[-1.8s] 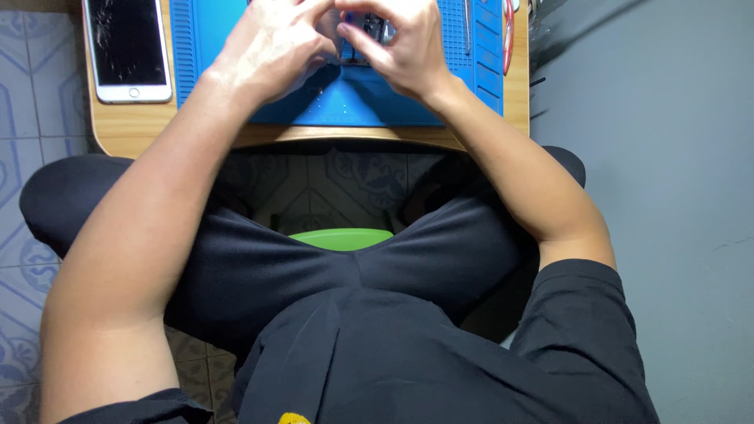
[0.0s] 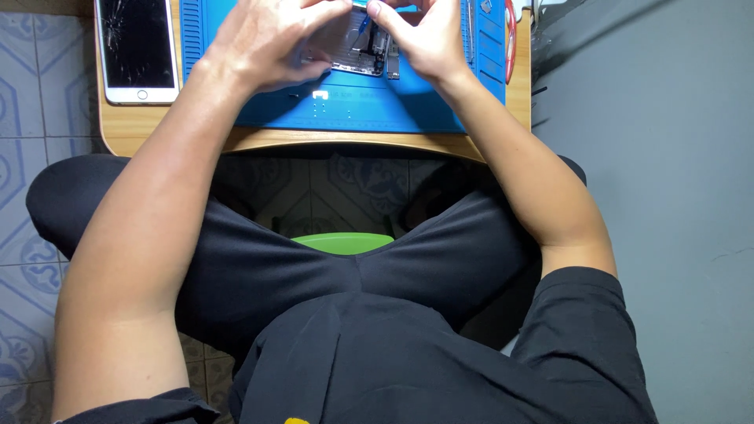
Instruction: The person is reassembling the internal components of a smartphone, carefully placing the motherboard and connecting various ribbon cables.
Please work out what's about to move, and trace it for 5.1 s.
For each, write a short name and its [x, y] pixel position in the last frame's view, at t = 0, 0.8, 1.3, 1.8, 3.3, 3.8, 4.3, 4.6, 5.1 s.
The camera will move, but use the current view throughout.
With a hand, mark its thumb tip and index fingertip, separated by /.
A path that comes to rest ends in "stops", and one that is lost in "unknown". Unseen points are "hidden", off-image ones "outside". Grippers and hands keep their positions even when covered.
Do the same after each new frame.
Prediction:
blue precision screwdriver: [366, 19] outside outside [381, 1] hidden hidden hidden hidden hidden
right hand: [372, 8]/outside outside outside outside unknown

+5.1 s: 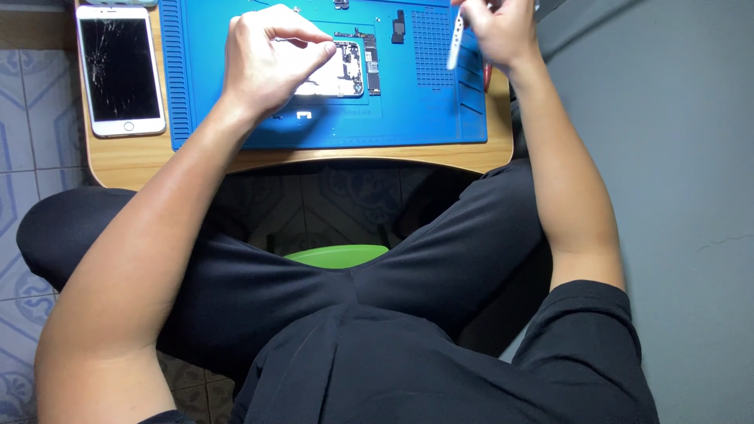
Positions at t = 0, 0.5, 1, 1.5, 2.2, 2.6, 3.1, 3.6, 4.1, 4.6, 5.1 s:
curved metal tweezers: [456, 35] hidden hidden hidden [393, 24] [386, 28] [383, 32] [376, 37] [373, 42] [372, 43] [377, 39]
left hand: [333, 44]/[328, 43] [339, 48]/[333, 46] [338, 47]/[328, 44] [340, 49]/[333, 50] [342, 51]/[331, 55] [343, 55]/[332, 54] [346, 62]/[334, 57] [347, 62]/[335, 56] [351, 67]/[340, 63] stops
right hand: outside/[472, 9] outside/[489, 20] outside/[459, 25] outside/[435, 17] [410, 10]/[394, 25] [402, 15]/[387, 33] [396, 16]/[374, 47] [382, 25]/[367, 59] [376, 35]/[367, 22] [379, 33]/[366, 55] [387, 27]/[376, 26]

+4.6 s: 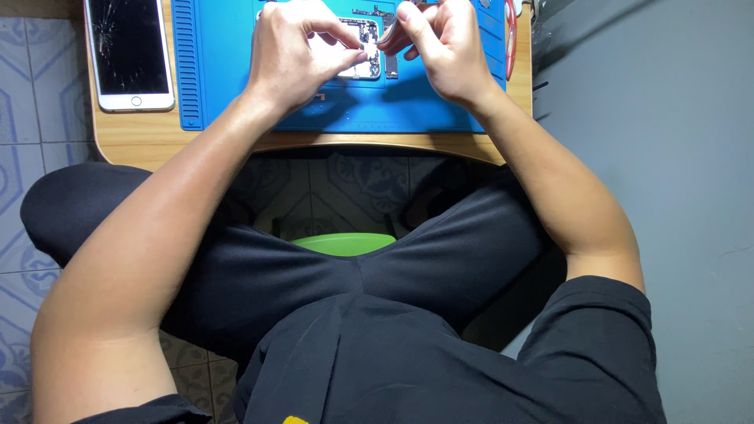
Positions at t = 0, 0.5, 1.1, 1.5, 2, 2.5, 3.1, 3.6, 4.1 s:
curved metal tweezers: [399, 22] [406, 18] [409, 10] [412, 7] [410, 10] [408, 13] [403, 19] stops
right hand: [403, 13]/[387, 36] [412, 6]/[400, 5] [403, 13]/[409, 6] [403, 13]/[409, 3] [397, 19]/[406, 8] [393, 22]/[403, 11] [389, 26]/[398, 17] stops

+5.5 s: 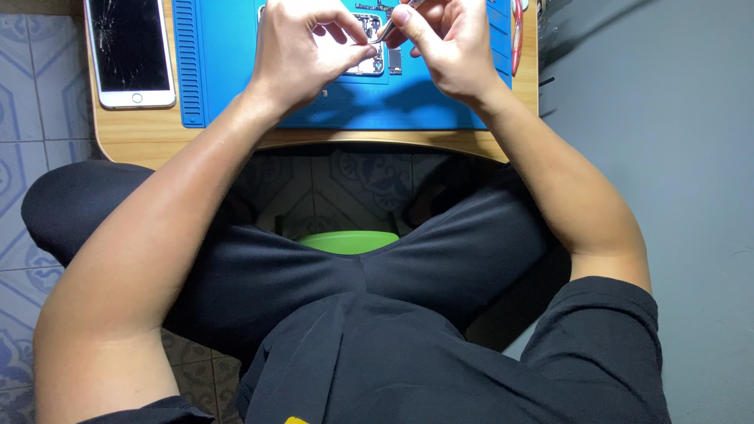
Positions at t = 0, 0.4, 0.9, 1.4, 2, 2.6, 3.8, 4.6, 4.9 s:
left hand: [383, 45]/[365, 43] [369, 41]/[369, 43] stops
right hand: [398, 12]/[396, 11] [401, 12]/[394, 14] [402, 10]/[398, 13] [401, 9]/[406, 3] [400, 12]/[402, 13] [401, 13]/[397, 25] stops

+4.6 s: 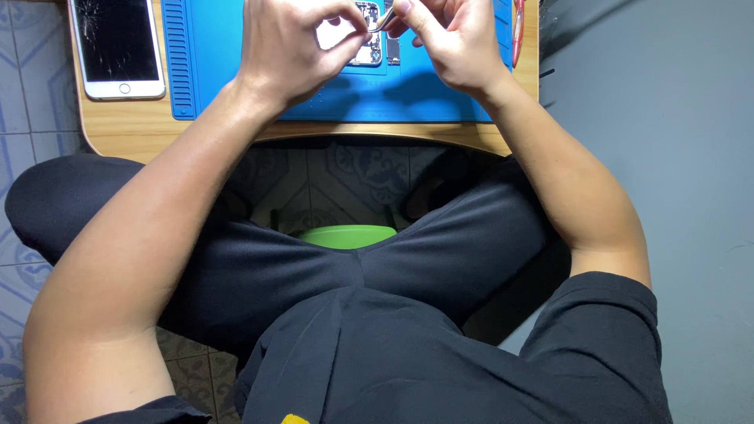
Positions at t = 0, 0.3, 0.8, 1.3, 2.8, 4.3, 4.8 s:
left hand: [368, 26]/[361, 26] [364, 29]/[365, 29] [361, 30]/[364, 32] [361, 34]/[363, 35] [339, 61]/[347, 53] [337, 51]/[334, 38] [337, 49]/[330, 35]
right hand: [400, 4]/[392, 20] [397, 5]/[394, 18] [399, 3]/[392, 22] [397, 5]/[394, 16] outside unknown

